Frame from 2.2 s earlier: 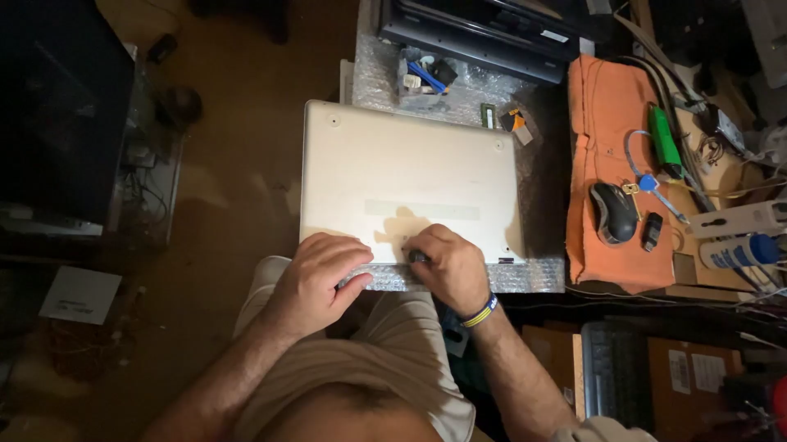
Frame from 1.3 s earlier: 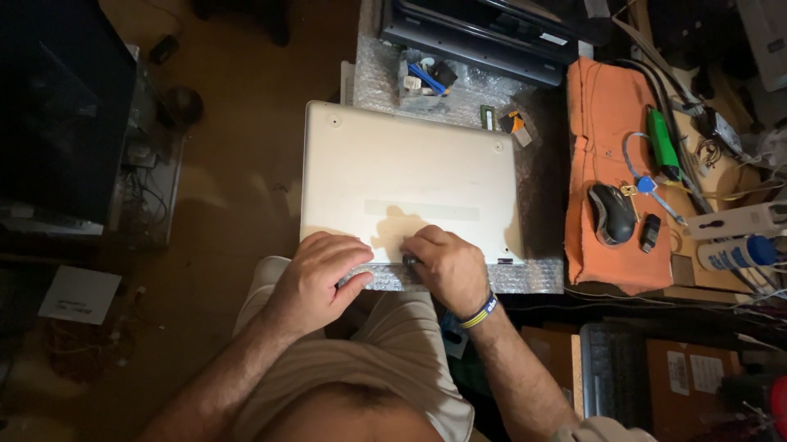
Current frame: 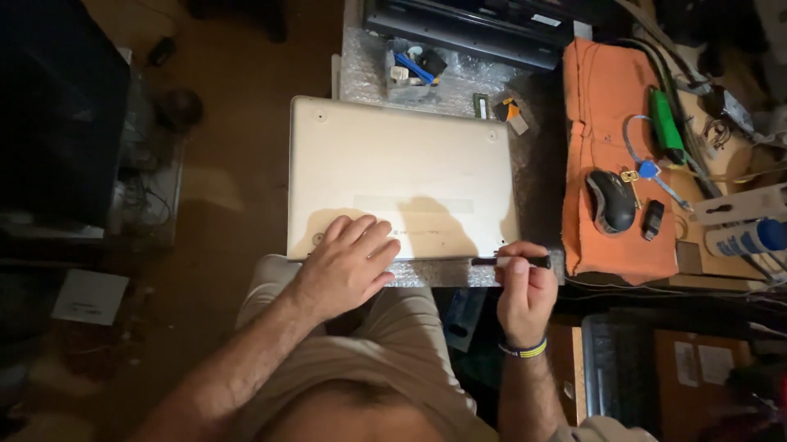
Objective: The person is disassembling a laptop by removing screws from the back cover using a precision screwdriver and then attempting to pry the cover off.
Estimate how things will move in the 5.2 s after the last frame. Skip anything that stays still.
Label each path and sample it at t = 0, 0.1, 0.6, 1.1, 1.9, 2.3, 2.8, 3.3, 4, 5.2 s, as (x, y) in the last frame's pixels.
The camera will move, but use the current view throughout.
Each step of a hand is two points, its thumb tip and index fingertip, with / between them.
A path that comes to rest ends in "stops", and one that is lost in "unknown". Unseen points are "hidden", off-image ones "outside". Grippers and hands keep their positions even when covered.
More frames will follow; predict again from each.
black and white precision screwdriver: (504, 262) (498, 259) (449, 256) (437, 256) (429, 258) (418, 231) (414, 234) (417, 236) (413, 233) (408, 237)
left hand: (393, 275)/(397, 246) (393, 275)/(396, 248) (391, 271)/(393, 240) (391, 269)/(391, 240) (390, 268)/(390, 243) (418, 244)/(416, 228) (415, 245)/(424, 239) (408, 251)/(412, 231) (408, 246)/(410, 235) (419, 250)/(419, 242)
right hand: (520, 258)/(497, 255) (513, 257)/(502, 250) (457, 263)/(470, 253) (443, 263)/(454, 255) (431, 267)/(438, 254) (412, 236)/(422, 221) (403, 242)/(413, 227) (395, 245)/(417, 225) (390, 245)/(417, 220) (399, 246)/(412, 226)

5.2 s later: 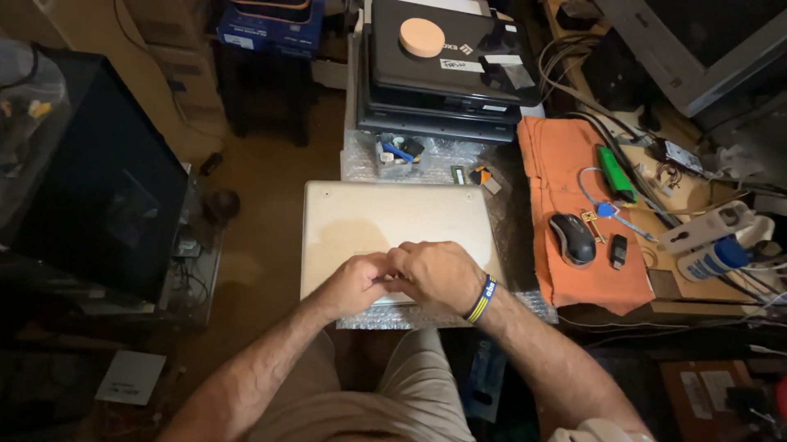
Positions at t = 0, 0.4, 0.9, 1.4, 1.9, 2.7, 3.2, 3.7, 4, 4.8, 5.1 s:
silver laptop: (397, 242) (397, 242) (397, 242) (395, 248) (394, 249) (387, 266) (388, 281) (388, 288) (398, 324) (395, 304) (375, 287)
black and white precision screwdriver: (395, 276) (406, 279) (422, 282) (522, 275) (501, 243) (513, 247) stops
left hand: (407, 289)/(408, 283) (403, 293)/(405, 285) (387, 287)/(387, 249) (323, 233)/(320, 234) (329, 226)/(323, 228) (323, 255)/(316, 257) (288, 248)/(288, 251) (344, 244)/(323, 253) (345, 304)/(329, 311) (353, 337)/(364, 331) (359, 355)/(369, 350)
right hand: (390, 286)/(400, 270) (384, 290)/(398, 269) (404, 289)/(417, 278) (508, 264)/(510, 252) (513, 244)/(498, 235) (497, 292)/(504, 274) (482, 324)/(478, 355) (420, 343)/(411, 335) (455, 346)/(444, 342) (441, 250)/(442, 247) (387, 227)/(411, 233)

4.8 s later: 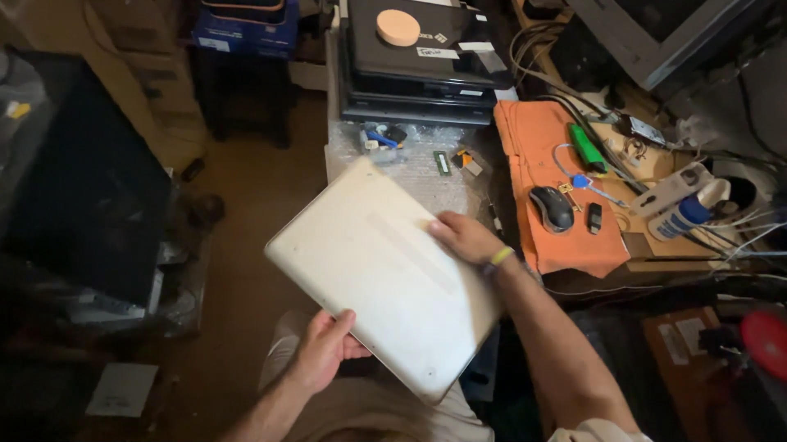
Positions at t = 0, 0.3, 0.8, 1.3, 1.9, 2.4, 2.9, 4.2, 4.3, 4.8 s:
silver laptop: (389, 280) (369, 265) (379, 247) (383, 240) (382, 244) (383, 244) (384, 244) (383, 247) (383, 247) (383, 239)
left hand: (351, 313)/(360, 308) (357, 330)/(366, 326) (389, 317)/(394, 317) (373, 330)/(381, 333) (292, 298)/(302, 303) (291, 298)/(301, 305) (372, 240)/(349, 195) (300, 249)/(297, 244) (299, 247)/(297, 244) (306, 240)/(303, 237)
right hand: (429, 224)/(430, 224) (375, 208)/(399, 214) (374, 194)/(386, 187) (409, 215)/(414, 192) (487, 290)/(477, 307) (487, 290)/(476, 308) (434, 241)/(457, 205) (453, 307)/(487, 254) (455, 307)/(487, 254) (439, 291)/(463, 238)

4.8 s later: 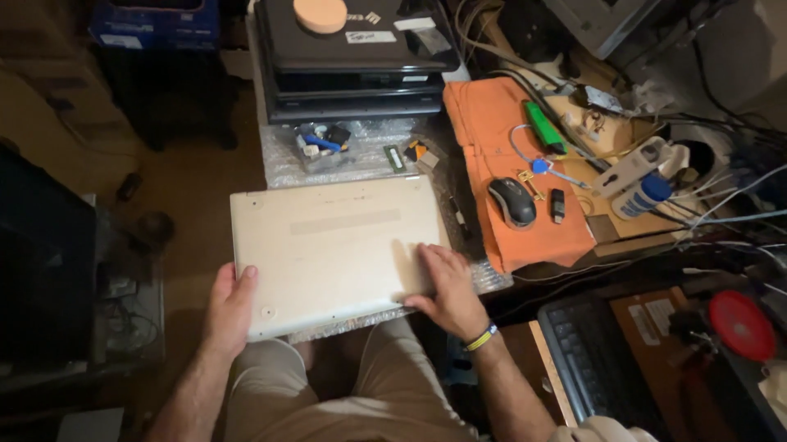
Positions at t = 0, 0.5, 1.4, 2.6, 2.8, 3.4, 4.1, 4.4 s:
black and white precision screwdriver: (459, 216) (455, 215) hidden hidden hidden (438, 276) (413, 282) (413, 281)
left hand: (250, 268)/(249, 263) (201, 289)/(195, 274) (488, 142)/(489, 143) (477, 132)/(482, 134) (442, 149)/(449, 153) (352, 253)/(348, 236) (349, 271)/(344, 254) (356, 269)/(351, 252)
right hand: (403, 305)/(422, 244) (454, 217)/(476, 195) (469, 261)/(479, 251) (473, 264)/(484, 245) (471, 265)/(484, 251) (441, 282)/(442, 278) (418, 290)/(422, 279) (420, 290)/(423, 280)

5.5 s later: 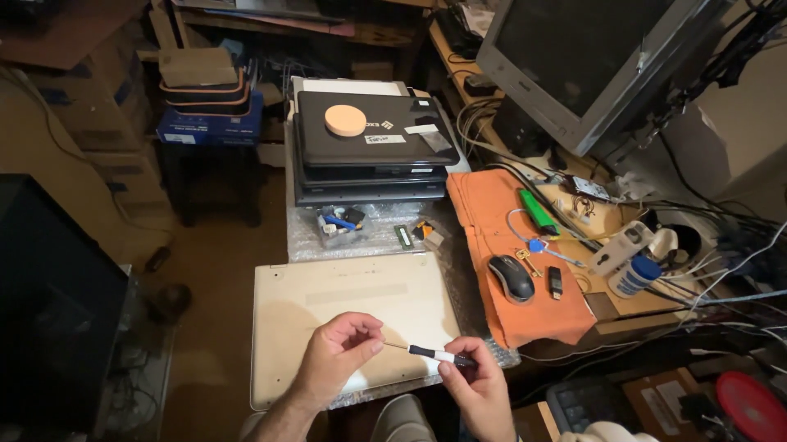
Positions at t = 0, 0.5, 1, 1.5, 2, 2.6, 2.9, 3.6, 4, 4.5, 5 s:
black and white precision screwdriver: (435, 355) (436, 347) (446, 343) (508, 369) (501, 374) (500, 377) (500, 376) (487, 371) stops
left hand: (380, 345)/(383, 328) (384, 338)/(387, 323) (375, 337)/(371, 299) (373, 377)/(370, 350) stops
right hand: (442, 364)/(447, 354) (440, 350)/(441, 347) (454, 346)/(457, 347) (516, 374)/(520, 366) (502, 380)/(507, 369) (500, 382)/(505, 369) (500, 380)/(505, 369) (486, 375)/(505, 373) (482, 371)/(509, 372) (480, 380)/(499, 369) (481, 378)/(495, 368)

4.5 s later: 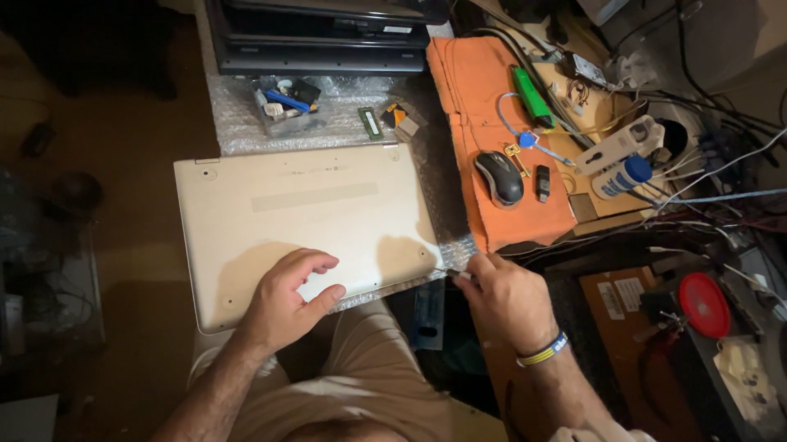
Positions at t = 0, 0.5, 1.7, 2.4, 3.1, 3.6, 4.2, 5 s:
black and white precision screwdriver: (460, 274) (460, 274) (462, 274) (461, 274) (460, 274) (461, 275) (506, 291) (487, 298)
left hand: (341, 290)/(336, 265) (343, 289)/(336, 265) (342, 290)/(336, 265) (342, 290)/(335, 265) (342, 289)/(336, 266) (339, 289)/(337, 267) (359, 256)/(361, 239) (472, 127)/(467, 133)
right hand: (457, 284)/(476, 273) (457, 282)/(473, 272) (458, 283)/(473, 269) (456, 286)/(472, 270) (459, 285)/(478, 275) (455, 281)/(481, 278) (498, 296)/(512, 289) (482, 300)/(492, 300)

